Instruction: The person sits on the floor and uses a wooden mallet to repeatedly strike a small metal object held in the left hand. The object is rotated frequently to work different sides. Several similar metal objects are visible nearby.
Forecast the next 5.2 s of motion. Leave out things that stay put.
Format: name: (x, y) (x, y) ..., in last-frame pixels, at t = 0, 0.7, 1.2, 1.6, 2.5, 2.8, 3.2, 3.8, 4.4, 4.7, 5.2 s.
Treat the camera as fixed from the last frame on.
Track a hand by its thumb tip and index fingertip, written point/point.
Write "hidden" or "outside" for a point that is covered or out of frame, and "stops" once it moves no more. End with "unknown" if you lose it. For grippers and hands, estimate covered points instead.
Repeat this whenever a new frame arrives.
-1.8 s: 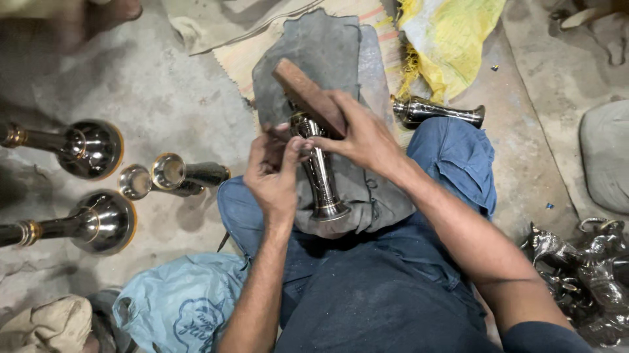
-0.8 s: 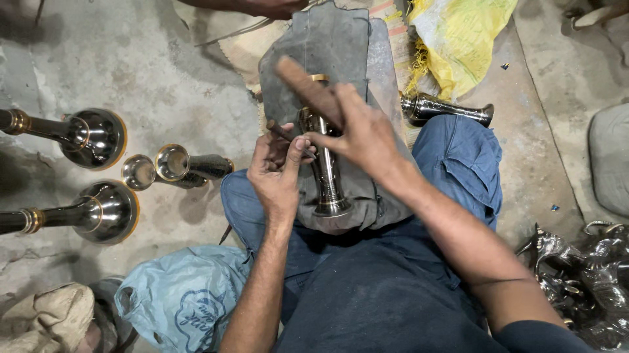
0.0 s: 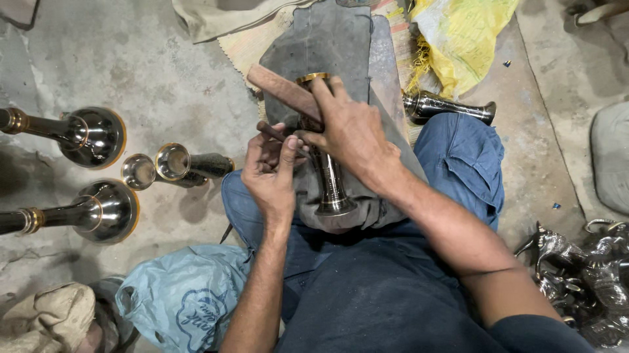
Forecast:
wooden mallet stick: (319, 108) (336, 96) (367, 81) (384, 100) (407, 134) (426, 130) (419, 128) (401, 127) (411, 136) (406, 121) (383, 102)
small metal chisel: (278, 135) (296, 154) (301, 154) (309, 150) (328, 150) (343, 153) (341, 153) (329, 150) (327, 157) (324, 147) (307, 150)
left hand: (292, 141)/(281, 127) (317, 152)/(301, 138) (322, 153)/(304, 144) (333, 155)/(323, 138) (344, 161)/(349, 136) (342, 166)/(348, 143) (341, 169)/(344, 149) (338, 164)/(344, 139) (334, 170)/(344, 147) (328, 163)/(331, 139) (316, 159)/(317, 136)
right hand: (305, 138)/(323, 85) (341, 106)/(327, 76) (354, 90)/(346, 73) (375, 108)/(377, 89) (414, 140)/(418, 117) (414, 137)/(420, 122) (413, 142)/(420, 113) (409, 137)/(409, 110) (402, 127)/(410, 117) (405, 129)/(398, 109) (346, 107)/(359, 103)

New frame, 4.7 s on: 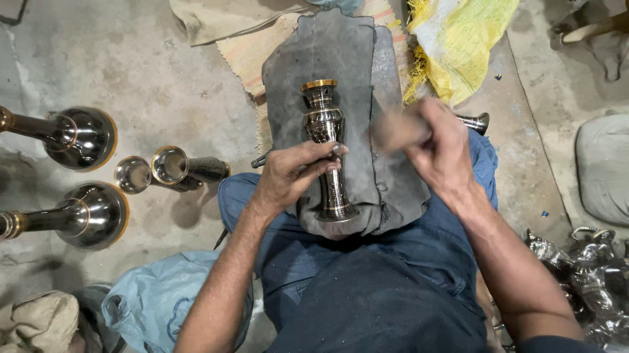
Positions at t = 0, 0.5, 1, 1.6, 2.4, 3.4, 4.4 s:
wooden mallet stick: (411, 128) (395, 110) (334, 97) (351, 113) (415, 111) (410, 117) (447, 120)
small metal chisel: (330, 153) (312, 155) (287, 147) (323, 144) (320, 161) (352, 136) (365, 146)
left hand: (333, 169)/(338, 145) (320, 164)/(321, 142) (296, 150)/(289, 137) (336, 154)/(323, 134) (339, 153)/(325, 140) (360, 149)/(352, 124) (366, 157)/(372, 135)
right hand: (409, 137)/(404, 117) (357, 113)/(371, 109) (313, 128)/(336, 76) (333, 127)/(345, 84) (413, 113)/(414, 94) (417, 136)/(426, 114) (416, 138)/(428, 122)

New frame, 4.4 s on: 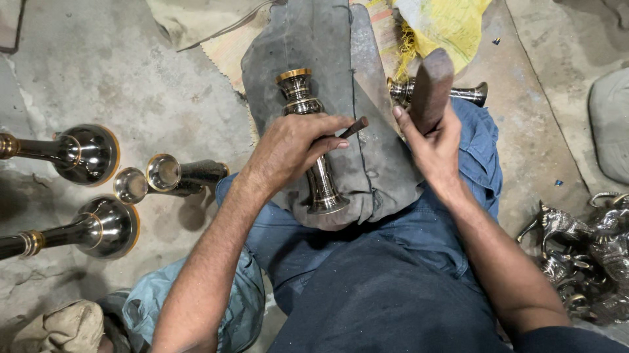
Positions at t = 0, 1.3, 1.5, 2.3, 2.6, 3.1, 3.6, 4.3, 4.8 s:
wooden mallet stick: (431, 96) (345, 87) (362, 85) (383, 94) (394, 110) (428, 101) (417, 103) (365, 84) (323, 78)
small metal chisel: (344, 133) (292, 154) (293, 160) (323, 125) (331, 130) (340, 136) (336, 135) (292, 140) (289, 135)
left hand: (346, 145)/(350, 121) (311, 146)/(292, 142) (312, 147)/(296, 142) (331, 140)/(323, 117) (337, 141)/(335, 118) (339, 147)/(347, 125) (336, 148)/(343, 125) (309, 141)/(292, 124) (305, 144)/(289, 130)
right hand: (401, 118)/(412, 101) (351, 92)/(342, 65) (357, 90)/(343, 68) (391, 117)/(399, 87) (400, 125)/(410, 104) (399, 110)/(418, 91) (406, 122)/(415, 102) (363, 94)/(356, 66) (338, 89)/(337, 61)

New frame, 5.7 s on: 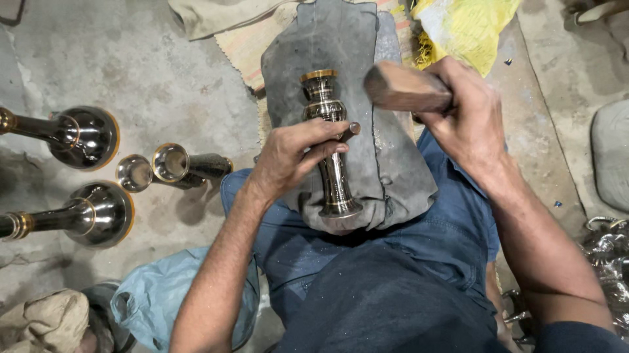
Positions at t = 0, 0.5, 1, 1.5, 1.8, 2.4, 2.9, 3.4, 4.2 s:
wooden mallet stick: (421, 91) (398, 82) (326, 81) (349, 86) (354, 79) (382, 79) (411, 88) (398, 87) (415, 100)
small metal chisel: (341, 135) (326, 133) (275, 139) (316, 128) (314, 135) (317, 130) (323, 134) (333, 134) (330, 138)
left hand: (341, 152)/(346, 127) (333, 148)/(332, 124) (289, 141)/(280, 130) (329, 138)/(314, 123) (330, 139)/(310, 128) (332, 139)/(314, 128) (344, 137)/(336, 120) (346, 143)/(336, 122) (341, 138)/(329, 123)
right hand: (418, 104)/(430, 80) (403, 101)/(410, 75) (334, 113)/(332, 57) (335, 122)/(335, 71) (364, 100)/(362, 64) (392, 86)/(394, 60) (405, 94)/(417, 75) (401, 96)/(415, 73) (421, 106)/(428, 83)

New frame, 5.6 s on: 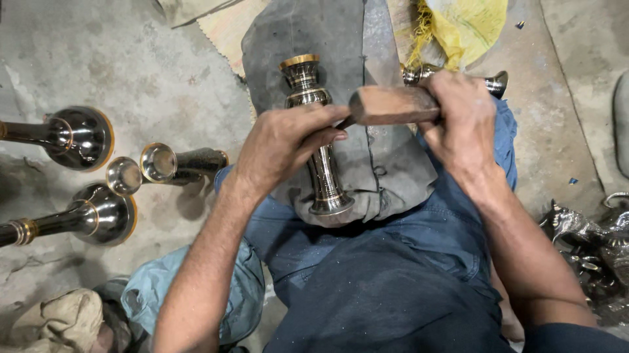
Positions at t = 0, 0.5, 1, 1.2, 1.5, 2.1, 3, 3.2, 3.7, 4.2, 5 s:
wooden mallet stick: (413, 104) (385, 61) (319, 76) (322, 97) (309, 84) (305, 80) (318, 79) (329, 79) (397, 87) (425, 101) (398, 67)
small metal chisel: (336, 126) (301, 131) (293, 143) (289, 167) (285, 149) (288, 136) (261, 122) (292, 115) (335, 108) (345, 128) (307, 121)
left hand: (340, 138)/(345, 113) (318, 133)/(308, 118) (311, 144)/(294, 140) (299, 146)/(294, 142) (294, 140)/(289, 135) (302, 134)/(290, 131) (278, 126)/(263, 107) (304, 128)/(291, 103) (337, 131)/(340, 109) (348, 142)/(350, 119) (323, 132)/(314, 107)
right hand: (424, 111)/(430, 94) (386, 78)/(381, 44) (318, 87)/(311, 59) (319, 97)/(299, 71) (302, 86)/(287, 64) (312, 60)/(300, 52) (306, 120)/(307, 43) (313, 116)/(311, 50) (404, 114)/(404, 70) (423, 110)/(436, 89) (402, 78)/(398, 40)

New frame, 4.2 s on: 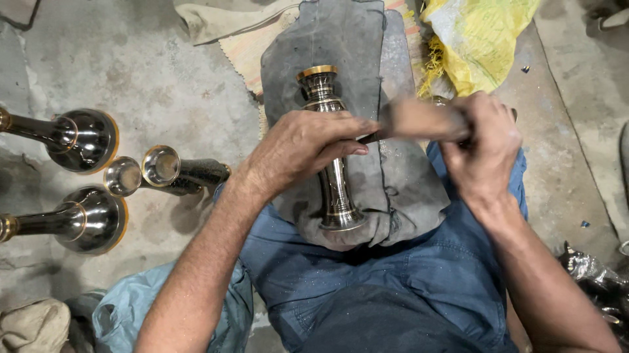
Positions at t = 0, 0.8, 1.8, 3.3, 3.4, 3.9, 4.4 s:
wooden mallet stick: (442, 122) (422, 79) (351, 97) (418, 102) (438, 100) (444, 106) (440, 106)
small metal chisel: (362, 139) (324, 128) (302, 176) (309, 164) (313, 158) (325, 146) (367, 129)
left hand: (363, 154)/(367, 130) (340, 140)/(332, 114) (319, 155)/(307, 157) (328, 151)/(306, 136) (331, 147)/(310, 132) (348, 144)/(330, 120) (364, 145)/(368, 116)
right hand: (440, 131)/(455, 109) (424, 91)/(425, 51) (349, 92)/(332, 70) (422, 99)/(434, 80) (417, 98)/(432, 77) (436, 113)/(452, 83) (434, 126)/(452, 94)

